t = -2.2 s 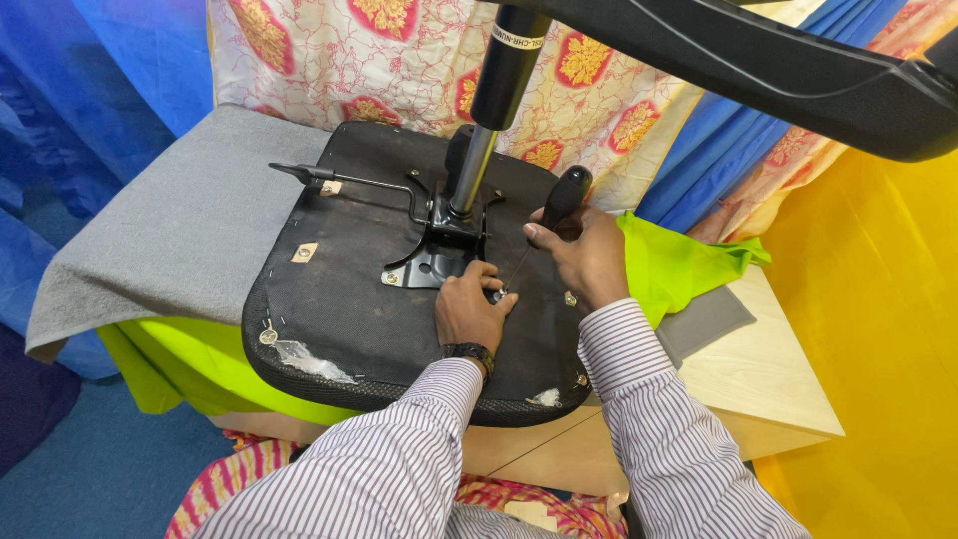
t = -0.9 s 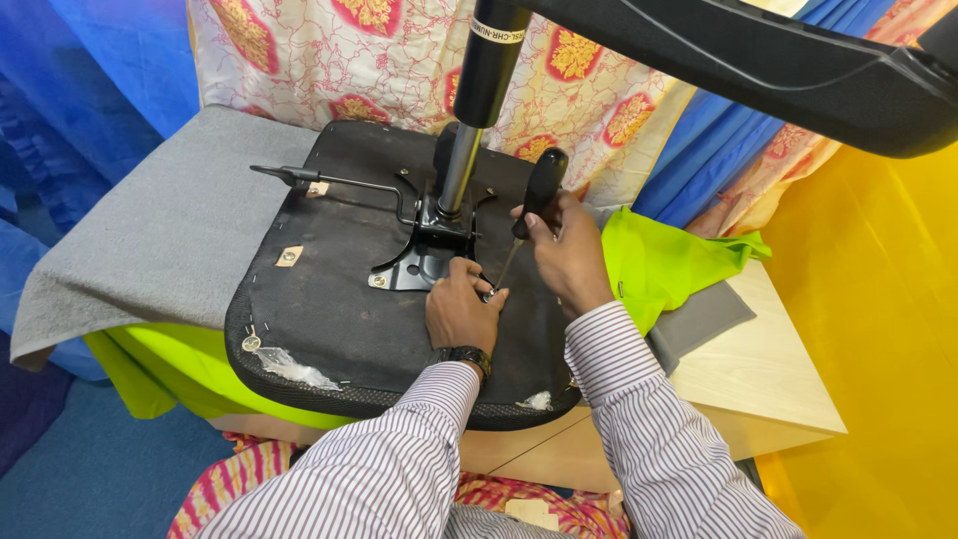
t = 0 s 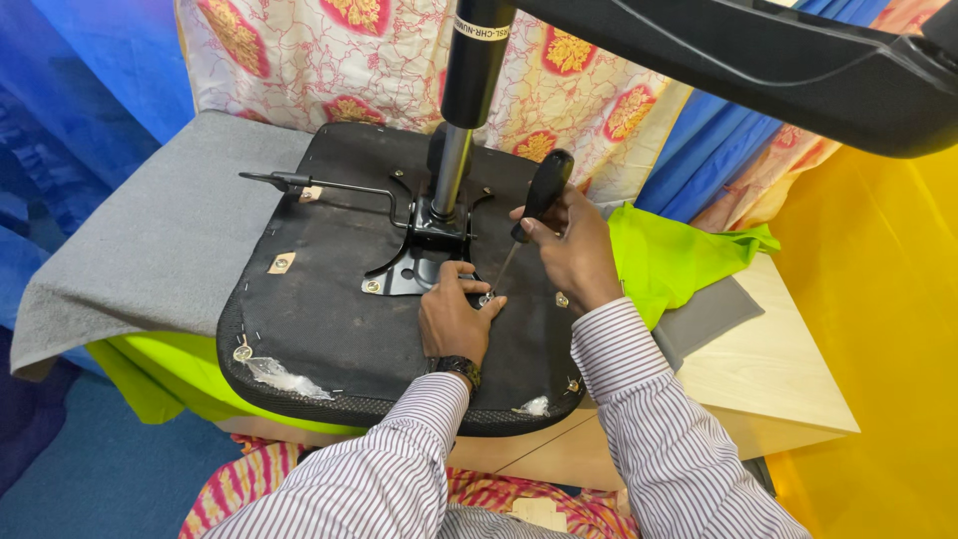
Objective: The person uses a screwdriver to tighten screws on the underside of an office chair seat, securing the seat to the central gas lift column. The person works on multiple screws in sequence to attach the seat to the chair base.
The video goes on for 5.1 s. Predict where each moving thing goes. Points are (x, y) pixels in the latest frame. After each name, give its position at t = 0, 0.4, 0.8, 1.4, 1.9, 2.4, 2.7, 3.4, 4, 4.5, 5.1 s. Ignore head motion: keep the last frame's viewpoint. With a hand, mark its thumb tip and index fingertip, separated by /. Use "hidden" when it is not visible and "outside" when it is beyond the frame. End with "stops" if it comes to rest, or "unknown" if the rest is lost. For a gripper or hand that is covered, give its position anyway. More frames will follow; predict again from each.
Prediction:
left hand: (499, 299)/(469, 269) (498, 296)/(468, 269) (499, 300)/(476, 268) (501, 295)/(472, 276) (499, 297)/(479, 281) (501, 301)/(491, 279) (497, 297)/(487, 280) (500, 300)/(487, 287) (502, 296)/(483, 298) (502, 298)/(491, 278) (503, 303)/(484, 280)

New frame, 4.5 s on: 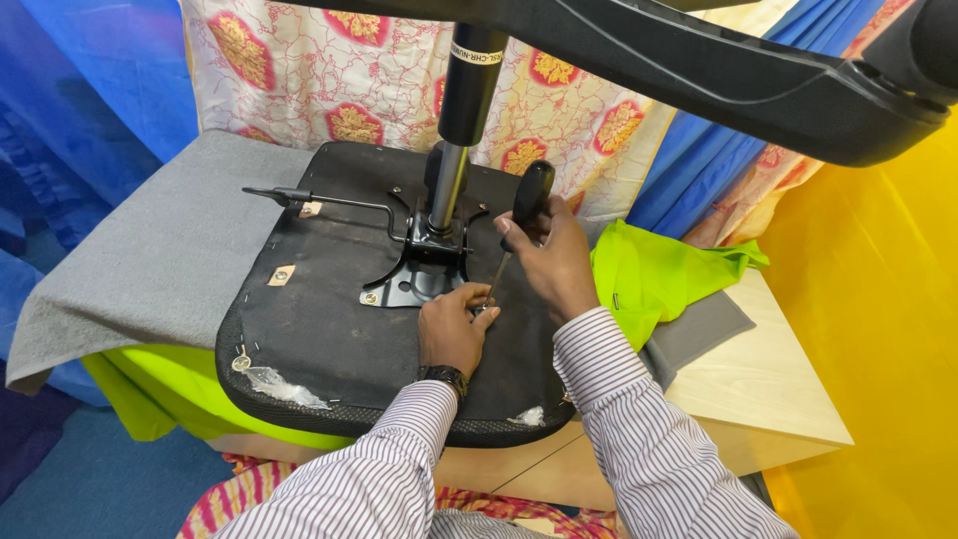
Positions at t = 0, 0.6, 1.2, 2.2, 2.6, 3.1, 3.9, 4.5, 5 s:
black-handled screwdriver: (519, 219) (509, 234) (512, 291) (521, 305) stops
right hand: (500, 224)/(520, 205) (507, 240)/(505, 219) (486, 299)/(505, 301) (495, 309)/(496, 309) (496, 309)/(498, 312) (497, 316)/(494, 314) (499, 316)/(495, 313) (497, 312)/(501, 316) (499, 317)/(509, 322)

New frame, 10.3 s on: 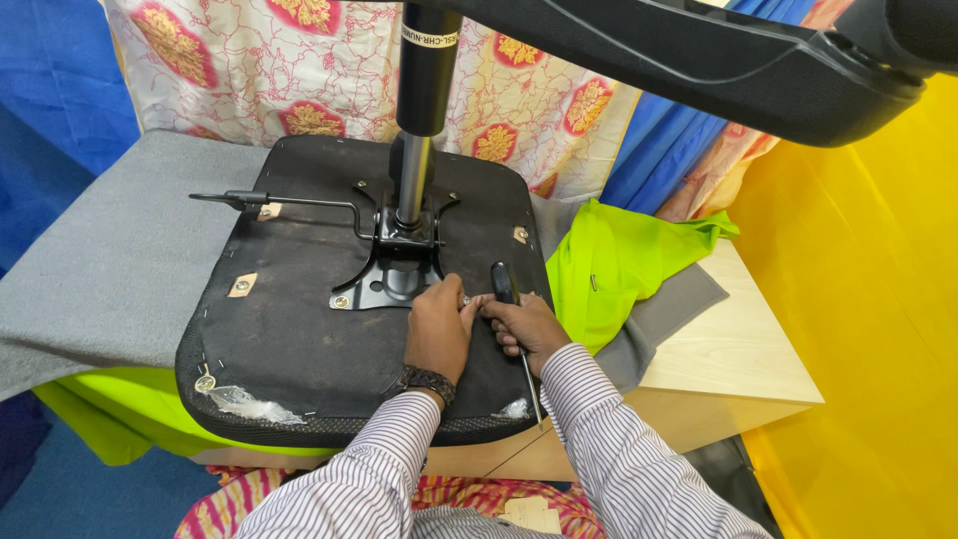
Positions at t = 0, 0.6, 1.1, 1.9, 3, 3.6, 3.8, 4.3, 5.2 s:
black-handled screwdriver: (506, 295) (491, 301) (466, 302) (482, 300) (485, 270) (480, 278) (485, 278) (479, 277) (490, 263)
silver screw: (465, 301) (454, 293) (418, 280) (422, 277) (456, 284) (460, 290) (459, 290) (461, 289) (464, 278)
left hand: (478, 297)/(460, 297) (462, 288)/(444, 298) (425, 276)/(412, 276) (412, 271)/(423, 280) (444, 284)/(442, 288) (448, 286)/(447, 290) (446, 287)/(445, 291) (461, 289)/(443, 283) (444, 288)/(450, 277)
right hand: (482, 306)/(480, 304) (465, 313)/(477, 311) (445, 313)/(463, 295) (464, 312)/(479, 289) (461, 284)/(476, 280) (463, 294)/(471, 284) (463, 289)/(472, 290) (459, 293)/(467, 284) (469, 278)/(480, 272)

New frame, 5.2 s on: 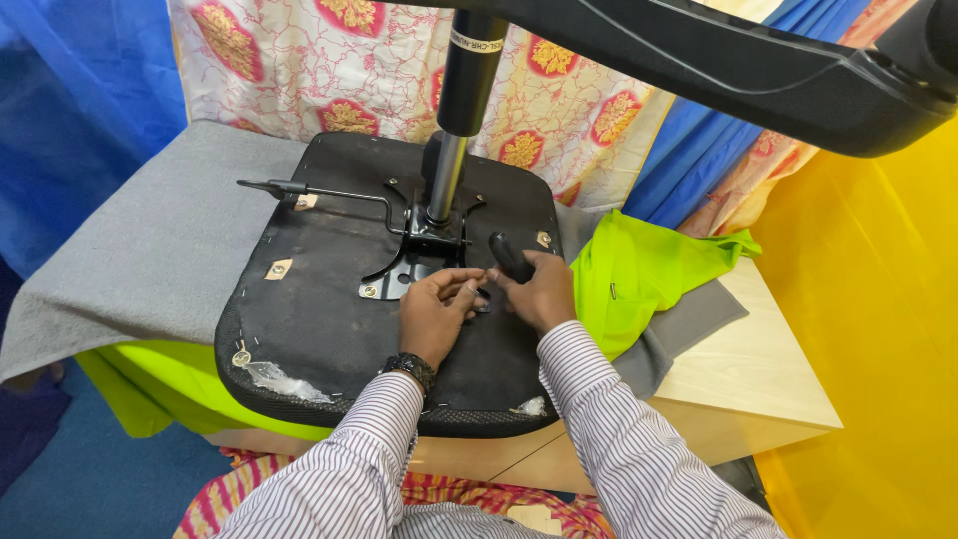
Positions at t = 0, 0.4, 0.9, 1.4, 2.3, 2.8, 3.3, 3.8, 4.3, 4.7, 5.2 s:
black-handled screwdriver: (513, 262) (508, 232) (451, 208) (409, 212) (411, 213) (403, 211) (400, 210) (395, 208) (385, 211) (372, 215) (371, 215)
left hand: (470, 283)/(476, 273) (381, 285)/(373, 272) (386, 296)/(370, 278) (375, 292)/(365, 278) (365, 296)/(352, 280) (368, 298)/(357, 282) (372, 294)/(361, 279) (368, 283)/(364, 273) (376, 273)/(367, 260) stops
right hand: (493, 275)/(503, 271) (488, 238)/(506, 236) (435, 200)/(452, 177) (390, 212)/(407, 192) (402, 202)/(424, 163) (394, 201)/(412, 163) (390, 201)/(411, 160) (390, 200)/(379, 154) (375, 208)/(379, 161) (377, 208)/(343, 159) (378, 204)/(346, 177)

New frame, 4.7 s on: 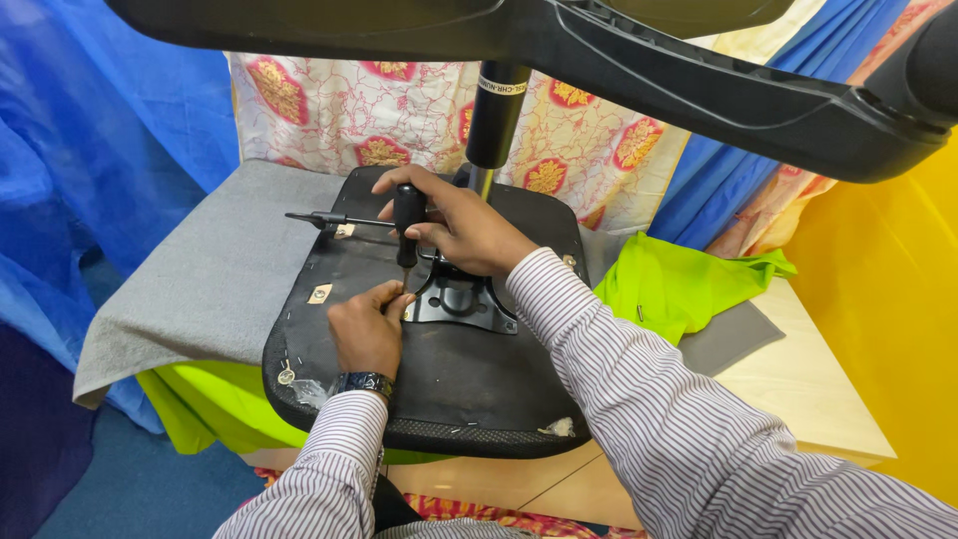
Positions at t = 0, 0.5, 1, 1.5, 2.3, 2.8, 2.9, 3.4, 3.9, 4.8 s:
right hand: (411, 233)/(382, 189) (413, 229)/(384, 205) (414, 233)/(385, 208) (419, 229)/(389, 201) (422, 236)/(404, 202) (381, 190)/(396, 218) (381, 192)/(393, 218) (391, 188)/(401, 222) (404, 173)/(400, 221) (406, 169)/(408, 204)

